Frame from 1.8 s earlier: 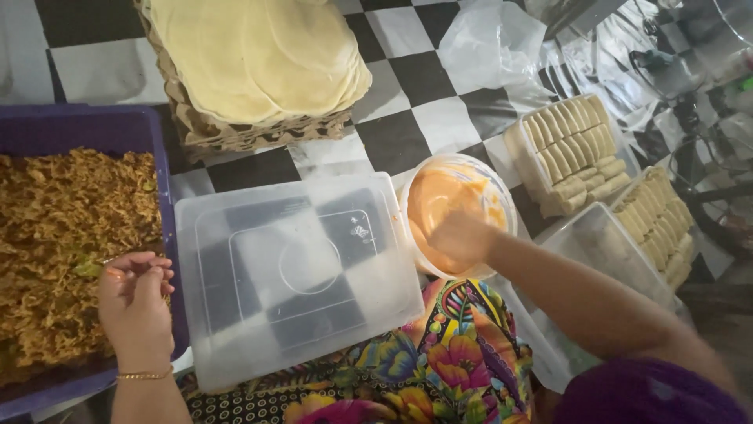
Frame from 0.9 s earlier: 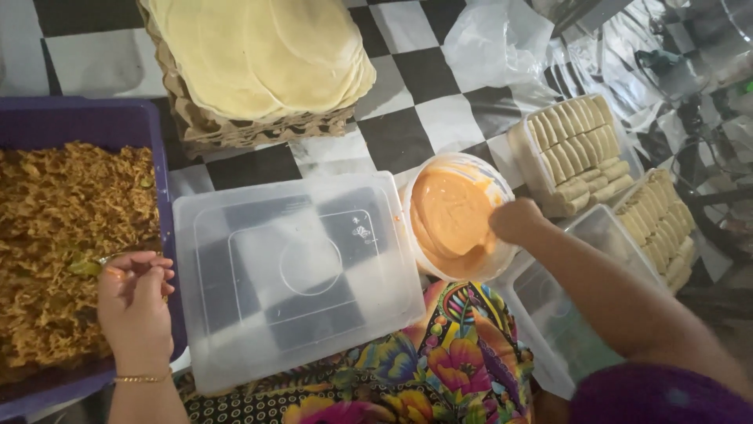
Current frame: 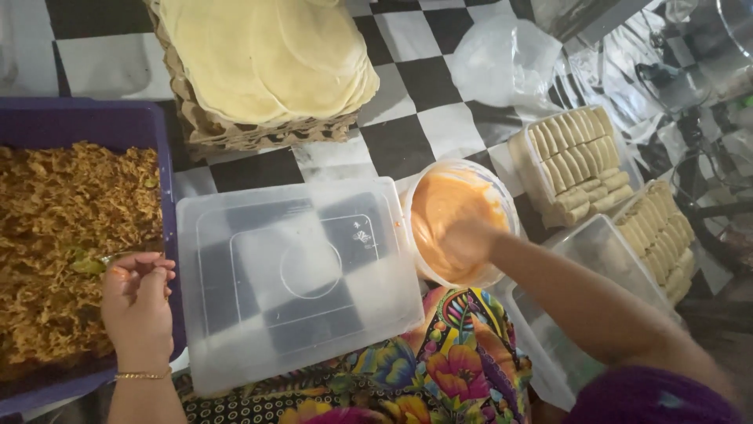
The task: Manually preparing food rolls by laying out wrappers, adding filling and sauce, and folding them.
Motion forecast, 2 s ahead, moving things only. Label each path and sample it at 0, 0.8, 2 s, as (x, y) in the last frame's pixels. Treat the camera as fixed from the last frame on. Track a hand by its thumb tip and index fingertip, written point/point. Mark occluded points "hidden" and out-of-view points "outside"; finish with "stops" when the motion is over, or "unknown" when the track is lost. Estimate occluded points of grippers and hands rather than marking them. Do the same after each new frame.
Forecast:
right hand: (450, 237)/(455, 236) (481, 203)/(483, 208) (447, 221)/(446, 220)

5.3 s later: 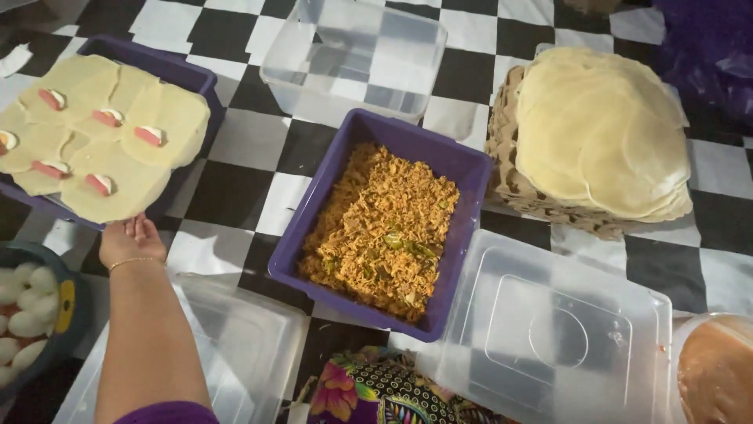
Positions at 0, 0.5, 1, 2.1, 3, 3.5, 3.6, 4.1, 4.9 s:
tray covered with filled wrappers: (96, 139) (79, 149) (30, 194) (690, 356) (543, 350) (530, 353) (536, 355) (540, 361) (540, 361)
thin wrapper with sausage and egg: (68, 91) (56, 109) outside outside (490, 290) (483, 293) (487, 296) stops
left hand: (115, 217)/(121, 213) (92, 217)/(76, 198) (53, 307)/(56, 296) outside (454, 294)/(439, 298) (443, 302)/(419, 307) (446, 306)/(424, 311) (434, 291)/(424, 273) (432, 283)/(424, 266)

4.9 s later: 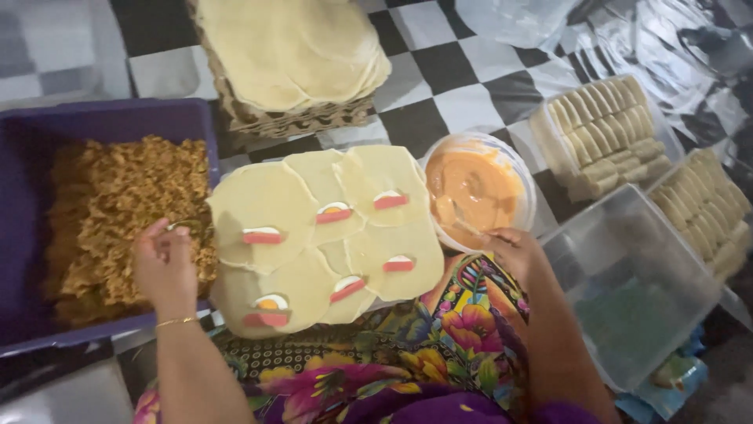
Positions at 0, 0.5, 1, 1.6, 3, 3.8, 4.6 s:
metal sauce spoon: (471, 228) (476, 197) (472, 231) (453, 256) (478, 236) (434, 179) (478, 242)
left hand: (183, 233)/(168, 222) (186, 231)/(175, 224) (188, 232)/(182, 219) stops
right hand: (487, 241)/(483, 240) (492, 207)/(489, 206) (482, 238)/(479, 237) (473, 274)/(474, 265) (499, 250)/(497, 240) (454, 198)/(455, 192) (499, 255)/(497, 245)

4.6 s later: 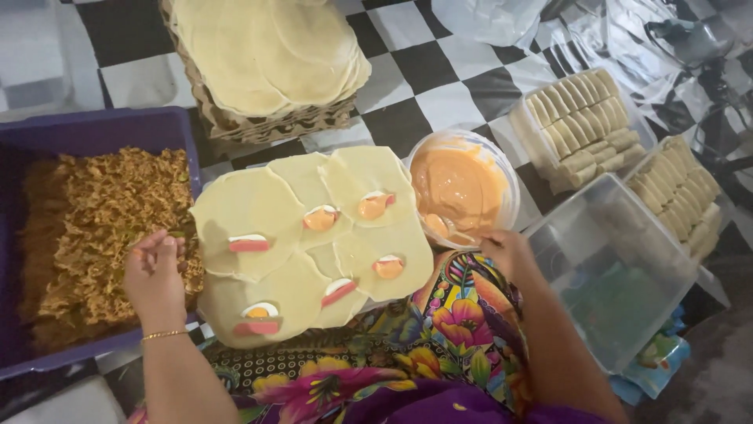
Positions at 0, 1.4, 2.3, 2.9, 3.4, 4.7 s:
metal sauce spoon: (461, 234) (468, 193) (468, 234) (304, 298) (482, 225) (371, 277)
right hand: (482, 246)/(480, 236) (480, 197)/(481, 196) (494, 247)/(493, 241) (327, 299)/(313, 295) (497, 220)/(498, 213) (403, 285)/(401, 279)

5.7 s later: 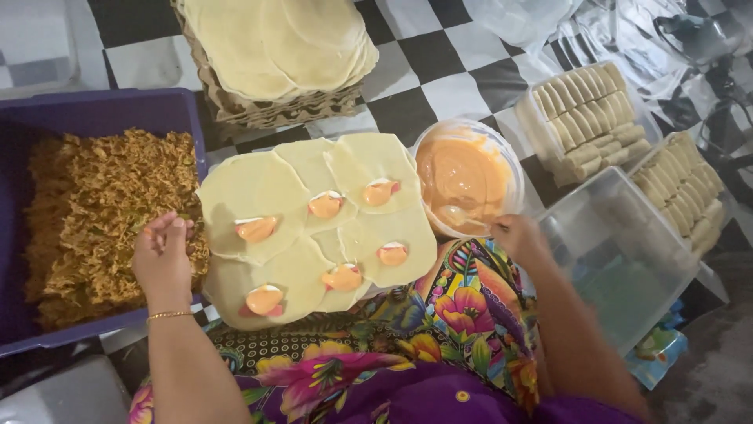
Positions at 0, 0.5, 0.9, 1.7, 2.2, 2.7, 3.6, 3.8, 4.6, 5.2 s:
metal sauce spoon: (478, 221) (466, 221) (431, 251) (450, 213) (419, 196) (422, 197) (436, 249) (440, 243) (431, 220) (357, 200)
right hand: (495, 230)/(496, 225) (490, 234)/(490, 233) (454, 260)/(456, 256) (481, 226)/(479, 226) (439, 207)/(440, 204) (436, 207)/(439, 204) (461, 262)/(462, 255) (461, 257)/(467, 251) (452, 235)/(455, 230) (385, 208)/(387, 203)

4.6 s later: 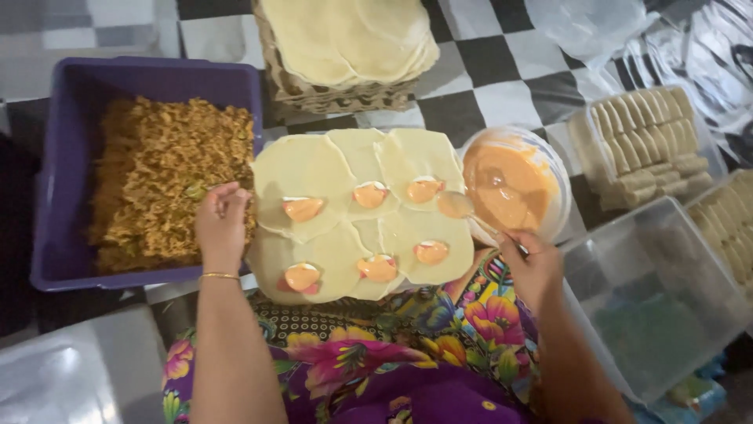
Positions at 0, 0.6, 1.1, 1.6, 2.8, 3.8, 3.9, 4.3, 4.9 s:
metal sauce spoon: (482, 223) (412, 192) (459, 184) (528, 230) stops
left hand: (243, 192)/(238, 186) (242, 188)/(237, 181) (248, 185)/(241, 177) (282, 233)/(278, 226) (280, 199)/(273, 191) (268, 206)/(262, 202) (268, 204)/(260, 201) (262, 202)/(259, 203) (265, 206)/(262, 212)
right hand: (498, 242)/(501, 238) (434, 206)/(436, 202) (477, 200)/(481, 196) (546, 233)/(557, 229) (323, 201)/(317, 197) (302, 206)/(279, 190) (338, 185)/(321, 170) (357, 205)/(358, 204) (320, 204)/(319, 202)

